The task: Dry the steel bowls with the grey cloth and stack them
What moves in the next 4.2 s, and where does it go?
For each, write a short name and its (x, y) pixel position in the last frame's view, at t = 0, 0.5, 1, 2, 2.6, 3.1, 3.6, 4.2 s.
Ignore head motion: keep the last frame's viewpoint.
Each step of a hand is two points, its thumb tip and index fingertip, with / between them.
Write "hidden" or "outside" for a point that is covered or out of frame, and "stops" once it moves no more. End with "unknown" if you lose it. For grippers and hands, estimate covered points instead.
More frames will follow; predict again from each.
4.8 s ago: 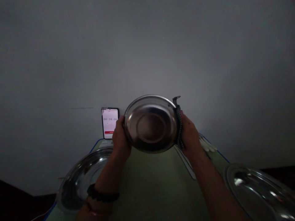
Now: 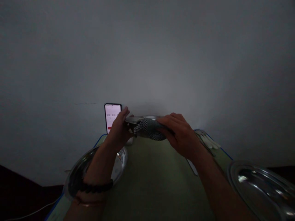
steel bowl: (138, 123) (138, 108) (149, 113) (161, 128) (160, 128) (158, 126) (152, 118) (167, 132)
grey cloth: (150, 129) (156, 120) (162, 122) (157, 125) (160, 122) (145, 133) (149, 136) (154, 126)
right hand: (158, 128)/(154, 125) (163, 120)/(160, 111) (168, 120)/(167, 117) (163, 122)/(166, 110) (155, 130)/(157, 120) (143, 136)/(141, 134) (148, 141)/(142, 135) (152, 130)/(149, 122)

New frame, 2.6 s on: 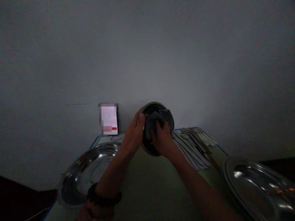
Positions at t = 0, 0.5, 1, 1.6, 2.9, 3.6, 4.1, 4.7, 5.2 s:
steel bowl: (156, 128) (154, 125) (147, 117) (163, 131) (148, 123) (165, 133) (160, 127) (146, 125) (184, 151)
grey cloth: (157, 122) (140, 132) (144, 135) (149, 125) (152, 133) (165, 126) (152, 136) (165, 166) hidden
left hand: (144, 112)/(150, 109) (134, 109)/(144, 111) (132, 107)/(136, 99) (145, 110)/(154, 109) (134, 108)/(141, 104) (154, 116)/(160, 111) (144, 112)/(149, 108) (139, 109)/(141, 104) (171, 126)/(172, 131)
right hand: (152, 130)/(153, 119) (139, 136)/(137, 134) (144, 141)/(138, 135) (148, 130)/(145, 121) (154, 141)/(150, 139) (153, 131)/(149, 126) (152, 138)/(147, 134) (174, 149)/(170, 149) (235, 161)/(231, 146)

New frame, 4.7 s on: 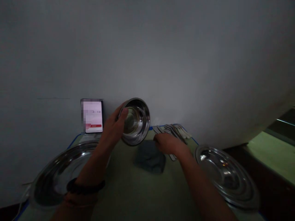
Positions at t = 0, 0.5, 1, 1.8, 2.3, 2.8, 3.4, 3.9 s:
steel bowl: (135, 122) (166, 144) (171, 146) (178, 164) (188, 172) (235, 210) (226, 195) hidden
stack of nested steel bowls: (225, 175) (225, 175) (221, 168) (203, 143) (187, 149) (231, 181) (218, 171) (218, 171)
left hand: (128, 107)/(129, 102) (156, 122)/(157, 128) (162, 126)/(162, 132) (165, 130)/(170, 135) (165, 130)/(179, 137) (216, 168)/(211, 177) (198, 161)/(192, 161) (100, 145)/(93, 141)
right hand: (158, 143)/(155, 143) (203, 149)/(201, 139) (215, 155)/(211, 151) (207, 130)/(205, 130) (197, 139)/(193, 132) (226, 158)/(222, 155) (203, 148)/(203, 139) (137, 154)/(139, 145)

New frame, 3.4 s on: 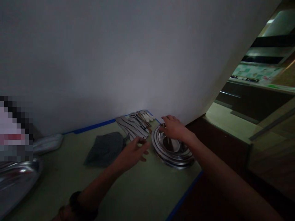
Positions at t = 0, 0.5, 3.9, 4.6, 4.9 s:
grey cloth: (105, 149) (105, 151) (64, 165) (76, 165) (80, 168)
wide steel bowl: (18, 184) (18, 184) (19, 182) (28, 182) (32, 182)
left hand: (150, 143)/(147, 144) (11, 168)/outside (35, 168)/(64, 158) unknown
right hand: (160, 129)/(160, 121) (86, 159)/(92, 146) (74, 186)/(63, 162) (93, 135)/(93, 132) (89, 156)/(89, 151)

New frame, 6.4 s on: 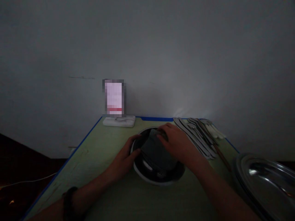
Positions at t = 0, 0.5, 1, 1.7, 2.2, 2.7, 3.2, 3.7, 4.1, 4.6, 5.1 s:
grey cloth: (158, 152) (179, 105) (157, 136) (163, 124) (172, 121) (163, 121) (170, 119) (168, 116) (171, 120) (181, 89) (197, 80)
wide steel bowl: (157, 156) (158, 156) (158, 158) (144, 140) (147, 129) (146, 131) (149, 126) (144, 130) (147, 126) (162, 112) (156, 96)
left hand: (139, 148)/(141, 137) (139, 147)/(139, 134) (140, 151)/(139, 134) (128, 140)/(125, 123) (132, 135)/(128, 124) (134, 136)/(136, 133) (134, 135)/(132, 125) (133, 136)/(132, 129) (135, 137)/(132, 125) (158, 99)/(165, 94) (149, 83)/(147, 73)
right hand: (159, 138)/(157, 134) (183, 115)/(181, 109) (159, 138)/(158, 125) (158, 126)/(159, 130) (167, 124)/(165, 119) (167, 125)/(160, 115) (166, 123)/(162, 118) (165, 122)/(162, 120) (166, 123)/(164, 124) (185, 99)/(175, 86) (183, 88)/(180, 93)

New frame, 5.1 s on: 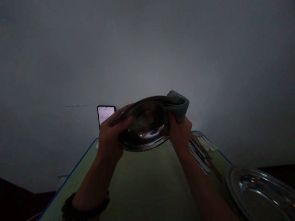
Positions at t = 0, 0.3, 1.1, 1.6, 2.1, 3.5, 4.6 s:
grey cloth: (178, 105) (157, 128) (159, 122) (159, 121) (155, 136) (168, 127) (169, 129)
wide steel bowl: (144, 123) (139, 114) (150, 150) (147, 152) (142, 121) (145, 124) (151, 140)
left hand: (134, 117)/(134, 108) (131, 120)/(130, 111) (153, 135)/(157, 123) (150, 132)/(144, 114) (131, 115)/(122, 100) (136, 123)/(136, 124) (141, 140)/(143, 134)
right hand: (167, 113)/(166, 116) (153, 123)/(151, 123) (163, 130)/(155, 122) (159, 129)/(158, 128) (152, 130)/(150, 129) (162, 123)/(161, 124) (164, 133)/(164, 131)

